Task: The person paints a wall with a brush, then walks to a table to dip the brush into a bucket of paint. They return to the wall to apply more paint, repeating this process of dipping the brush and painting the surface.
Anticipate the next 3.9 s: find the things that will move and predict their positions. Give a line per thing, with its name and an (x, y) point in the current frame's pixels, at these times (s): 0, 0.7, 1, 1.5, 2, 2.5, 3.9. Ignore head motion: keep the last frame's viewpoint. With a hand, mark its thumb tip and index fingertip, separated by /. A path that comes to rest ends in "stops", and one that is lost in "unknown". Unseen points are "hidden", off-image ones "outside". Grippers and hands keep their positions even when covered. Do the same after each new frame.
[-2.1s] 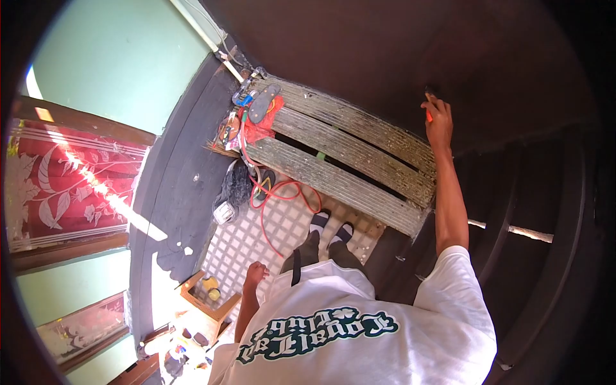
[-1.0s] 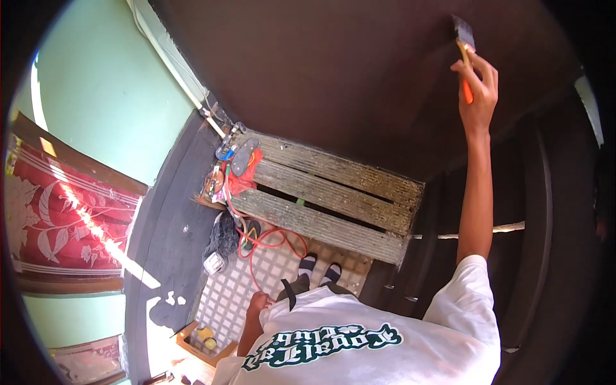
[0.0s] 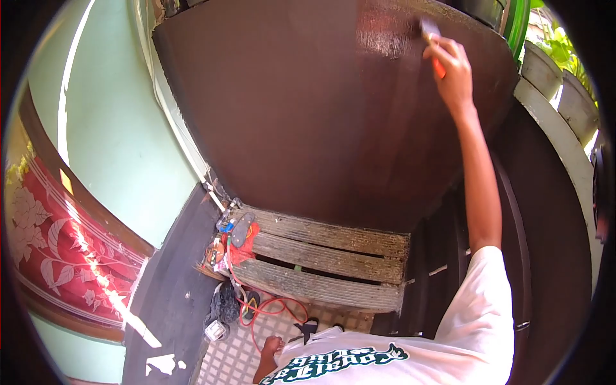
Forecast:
paintbrush with orange handle: (433, 46) (375, 96) (363, 129) (368, 103) (352, 161) (351, 141) (352, 162)
left hand: (281, 339)/(283, 341) (277, 347)/(279, 350) (275, 345)/(277, 347) (268, 349)/(270, 352) (265, 349)/(267, 350) (268, 348)/(271, 349) (264, 356)/(268, 358)
right hand: (435, 64)/(430, 58) (382, 108)/(376, 106) (368, 144)/(363, 143) (371, 119)/(364, 116) (359, 164)/(351, 162) (359, 153)/(351, 151) (357, 170)/(350, 168)

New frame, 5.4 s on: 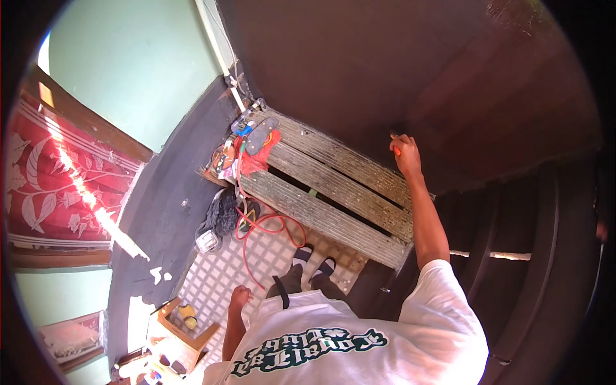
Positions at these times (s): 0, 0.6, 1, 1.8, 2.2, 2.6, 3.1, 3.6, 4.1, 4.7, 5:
paintbrush with orange handle: (396, 143) (484, 84) (442, 125) (458, 130) (571, 89) (563, 97) (436, 166) (537, 128) (453, 160) (484, 143) (514, 114)
left hand: (249, 290)/(250, 292) (256, 277)/(257, 279) (255, 283)/(256, 284) (270, 272)/(271, 273) (270, 268)/(272, 269) (276, 263)/(277, 265) (267, 280)/(268, 280) (276, 267)/(277, 269) (269, 279)/(270, 278) (271, 277)/(272, 278) (274, 271)/(275, 271)
right hand: (400, 149)/(396, 145) (473, 97)/(472, 94) (443, 134)/(439, 130) (462, 139)/(459, 135) (569, 98)/(570, 94) (557, 108)/(558, 103) (438, 173)/(437, 170) (529, 138)/(530, 134) (448, 168)/(448, 166) (483, 152)/(483, 147) (502, 128)/(503, 124)

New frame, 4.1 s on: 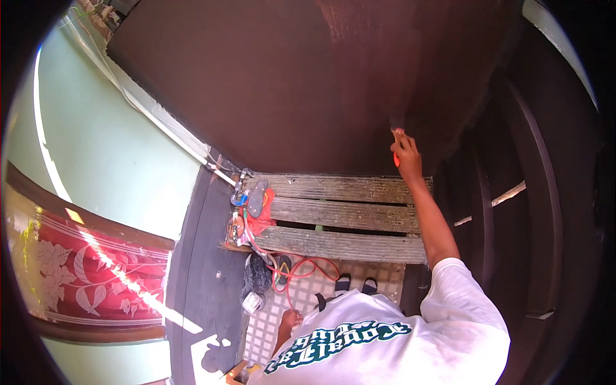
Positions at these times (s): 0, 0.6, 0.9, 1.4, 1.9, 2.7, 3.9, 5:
paintbrush with orange handle: (397, 141) (400, 109) (394, 65) (374, 154) (378, 66) (375, 121) (389, 73) (364, 39)
right hand: (397, 151)/(395, 148) (405, 118)/(400, 114) (393, 86)/(388, 83) (380, 157)/(374, 154) (382, 84)/(374, 79) (383, 126)/(376, 126) (390, 93)/(381, 89) (367, 63)/(361, 62)

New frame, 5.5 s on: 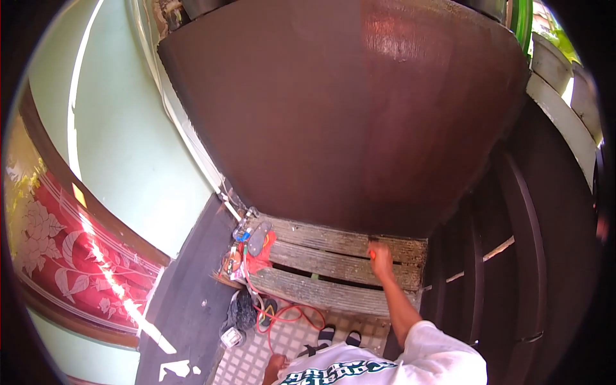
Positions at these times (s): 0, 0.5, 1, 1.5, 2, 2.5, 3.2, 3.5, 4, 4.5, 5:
paintbrush with orange handle: (372, 247) (359, 299) (346, 320) (344, 341) (286, 364) outside outside outside outside outside outside
left hand: (286, 356)/(288, 358) (288, 339)/(289, 343) (280, 367)/(283, 371) outside outside outside outside outside outside outside outside
right hand: (374, 251)/(371, 252) (363, 295)/(365, 295) (353, 311)/(353, 318) (347, 333)/(347, 338) (282, 358)/(287, 363) outside outside outside outside outside outside

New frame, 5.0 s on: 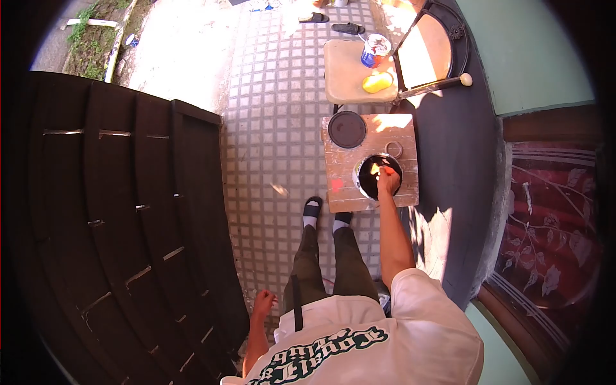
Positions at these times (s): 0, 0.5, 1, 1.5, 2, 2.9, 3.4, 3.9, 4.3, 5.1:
paintbrush with orange handle: (379, 169) (391, 181) (395, 182) (253, 218) (183, 368) outside outside outside outside outside
left hand: (272, 294)/(273, 296) (270, 283)/(271, 284) (283, 293)/(284, 294) (272, 315)/(275, 315) (294, 354)/(298, 350) (290, 359)/(293, 354) (291, 357)/(294, 357) (324, 375)/(323, 371) (328, 369)/(326, 366) (320, 382)/(320, 377)
right hand: (380, 167)/(383, 167) (404, 185)/(398, 185) (415, 193)/(405, 192) (267, 211)/(259, 220) (179, 363)/(182, 367) outside outside outside outside outside

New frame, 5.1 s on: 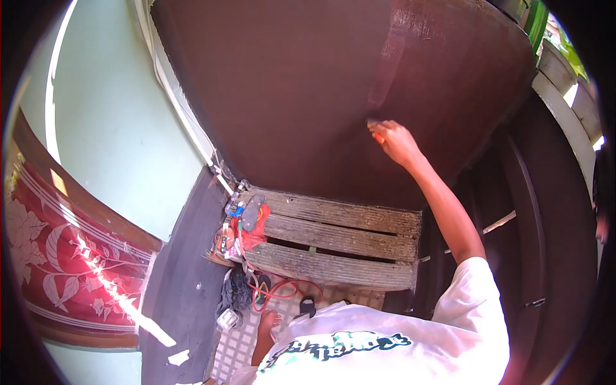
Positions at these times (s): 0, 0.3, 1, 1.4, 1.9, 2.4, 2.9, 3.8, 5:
paintbrush with orange handle: (375, 130) (397, 48) (373, 125) (384, 105) (363, 146) (361, 152) (366, 148) (376, 115) (399, 22)
left hand: (276, 312)/(277, 313) (278, 317)/(278, 318) (274, 319)/(276, 321) (277, 320)/(278, 322) (276, 327)/(278, 328) (275, 324)/(276, 326) (277, 333)/(280, 335) (278, 331)/(280, 331) (277, 316)/(278, 317)
right hand: (384, 135)/(374, 125) (403, 55)/(394, 41) (378, 128)/(370, 120) (384, 118)/(382, 109) (372, 153)/(361, 145) (366, 166)/(358, 158) (373, 157)/(363, 149) (382, 124)/(373, 114) (409, 39)/(397, 28)

